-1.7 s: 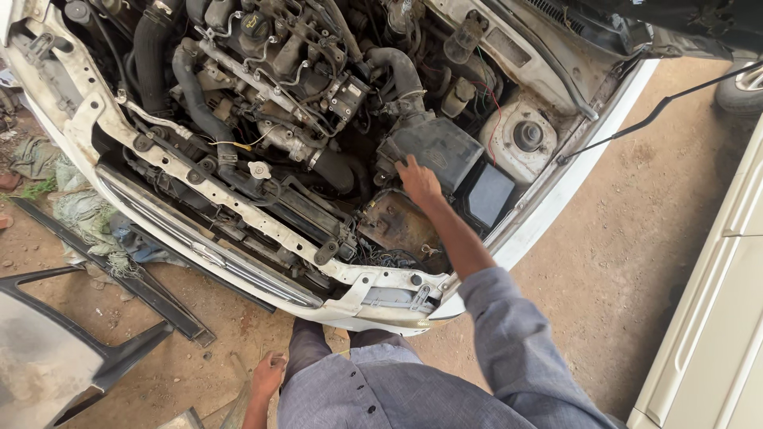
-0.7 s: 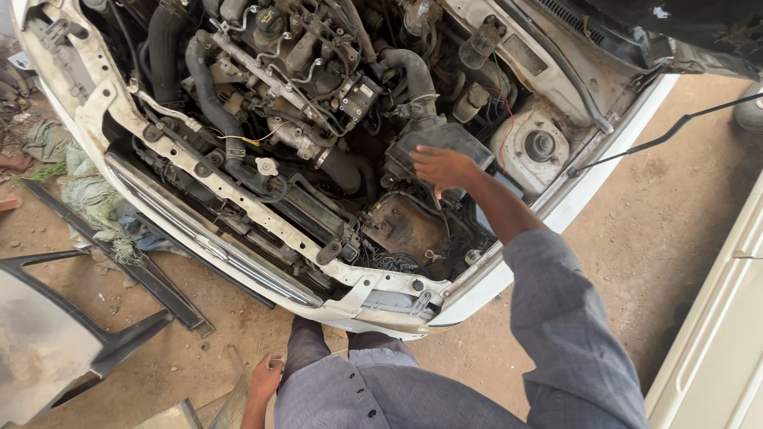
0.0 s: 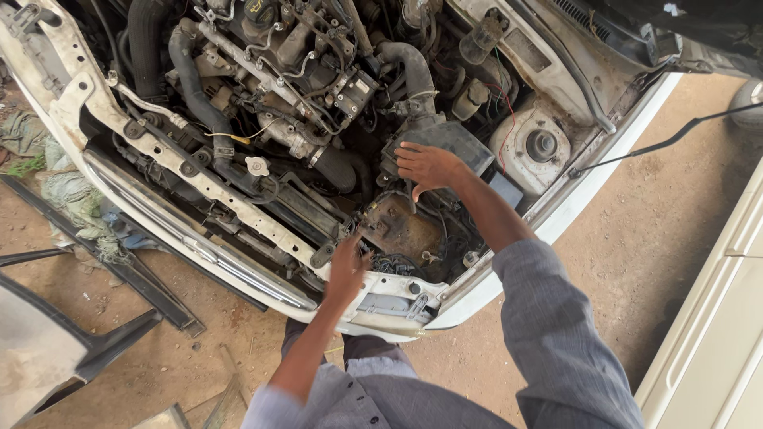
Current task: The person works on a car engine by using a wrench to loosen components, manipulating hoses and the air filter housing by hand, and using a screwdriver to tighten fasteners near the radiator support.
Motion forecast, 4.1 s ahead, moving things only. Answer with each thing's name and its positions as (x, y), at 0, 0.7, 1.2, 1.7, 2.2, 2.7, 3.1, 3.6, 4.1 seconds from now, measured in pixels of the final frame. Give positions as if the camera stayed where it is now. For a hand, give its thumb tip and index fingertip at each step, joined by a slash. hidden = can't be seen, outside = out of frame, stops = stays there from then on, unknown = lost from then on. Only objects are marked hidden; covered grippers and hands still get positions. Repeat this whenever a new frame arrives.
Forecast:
T-handle socket wrench: (410, 193) (421, 176) (411, 179) (411, 191) (415, 192) (418, 193) (421, 193) (430, 210) (436, 228)
left hand: (368, 260)/(355, 236) (418, 185)/(412, 190) (405, 161)/(395, 166) (396, 155)/(405, 160) (439, 153)/(444, 142) (437, 159)/(440, 144) (383, 215)/(380, 214) (312, 362)/(312, 357) (301, 400)/(301, 397)
right hand: (412, 201)/(408, 168) (421, 196)/(439, 175) (405, 185)/(433, 203) (403, 206)/(425, 215) (397, 201)/(398, 212) (396, 196)/(396, 208) (409, 197)/(414, 211) (443, 208)/(429, 194) (442, 218)/(450, 213)

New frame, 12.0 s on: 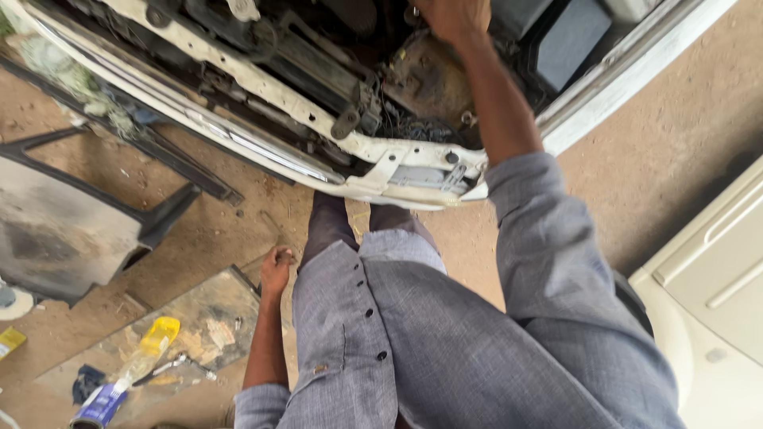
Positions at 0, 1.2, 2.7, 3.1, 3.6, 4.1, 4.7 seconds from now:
T-handle socket wrench: hidden (446, 68) (271, 274) (261, 259) (296, 239) (272, 36) (296, 17)
small metal socket: (281, 256) (281, 263) hidden hidden hidden hidden (84, 153)
left hand: (290, 247)/(289, 244) (288, 254)/(284, 251) (223, 256)/(226, 255) (206, 244)/(212, 240) (177, 201)/(186, 195) (146, 142)/(150, 141) (95, 151)/(100, 150)

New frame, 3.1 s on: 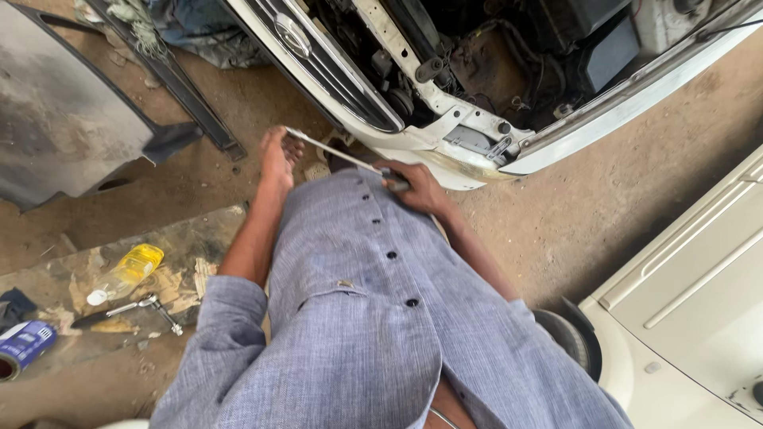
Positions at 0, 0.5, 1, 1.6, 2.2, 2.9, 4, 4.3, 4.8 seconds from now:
T-handle socket wrench: (343, 156) (411, 142) outside outside outside outside outside outside outside
small metal socket: hidden hidden hidden outside (198, 10) (205, 1) outside outside (212, 1)
left hand: (280, 126)/(284, 126) (284, 73)/(289, 73) (258, 12)/(258, 13) outside (209, 11)/(209, 14) (214, 1)/(214, 4) (216, 1)/(214, 4) outside/(219, 1) (222, 2)/(221, 5)
right hand: (384, 183)/(376, 168) (410, 139)/(398, 131) (435, 17)/(433, 15) outside outside outside outside outside outside

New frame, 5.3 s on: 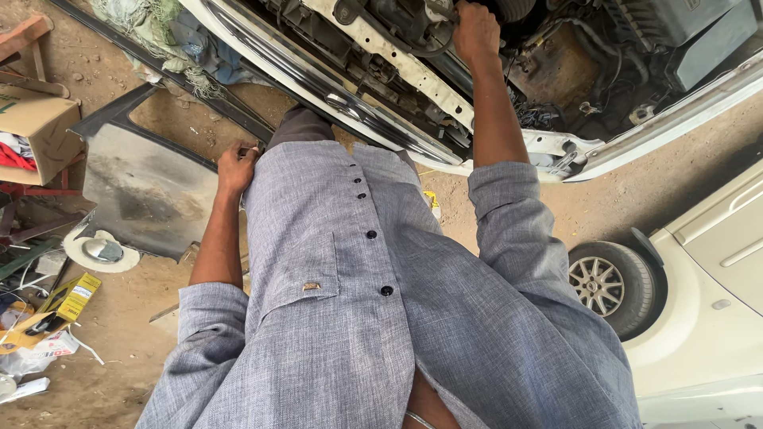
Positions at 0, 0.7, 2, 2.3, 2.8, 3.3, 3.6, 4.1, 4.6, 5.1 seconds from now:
T-handle socket wrench: (445, 11) (443, 8) (452, 11) (444, 11) (444, 16) (440, 15) (441, 14) (442, 16) (446, 5) (470, 17)
right hand: (461, 25)/(459, 7) (460, 18)/(460, 3) (462, 29)/(457, 11) (462, 21)/(457, 6) (460, 27)/(455, 11) (458, 25)/(453, 9) (459, 26)/(453, 10) (457, 29)/(454, 13) (447, 11)/outside (454, 13)/(448, 33)

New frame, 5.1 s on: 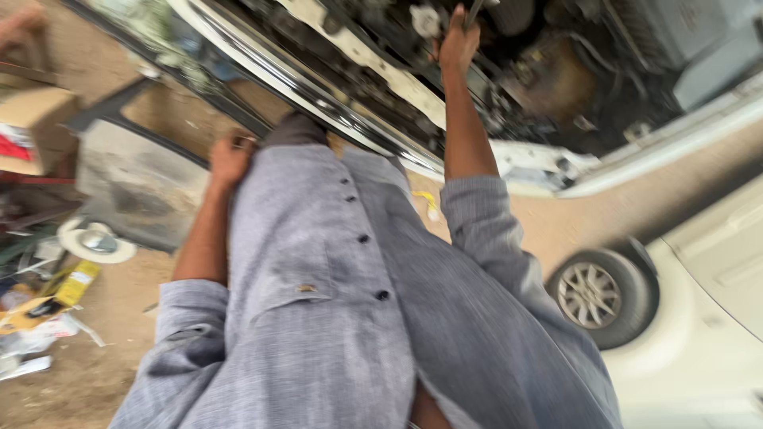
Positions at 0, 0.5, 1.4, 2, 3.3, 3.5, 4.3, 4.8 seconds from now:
T-handle socket wrench: (472, 13) (452, 12) (416, 93) (360, 74) (357, 15) (355, 15) (339, 34) (336, 70)
small metal socket: (245, 143) (244, 139) (243, 126) (246, 94) hidden hidden hidden hidden
left hand: (253, 139)/(253, 135) (253, 138)/(251, 134) (255, 130)/(254, 124) (256, 99)/(257, 90) (192, 116)/(192, 107) (196, 97)/(196, 86) (292, 96)/(300, 77) (308, 120)/(314, 109)
right hand: (456, 10)/(449, 30) (446, 1)/(439, 3) (409, 145)/(422, 124) (345, 105)/(365, 85) (338, 57)/(360, 28) (338, 58)/(361, 27) (346, 69)/(315, 69) (339, 128)/(342, 113)

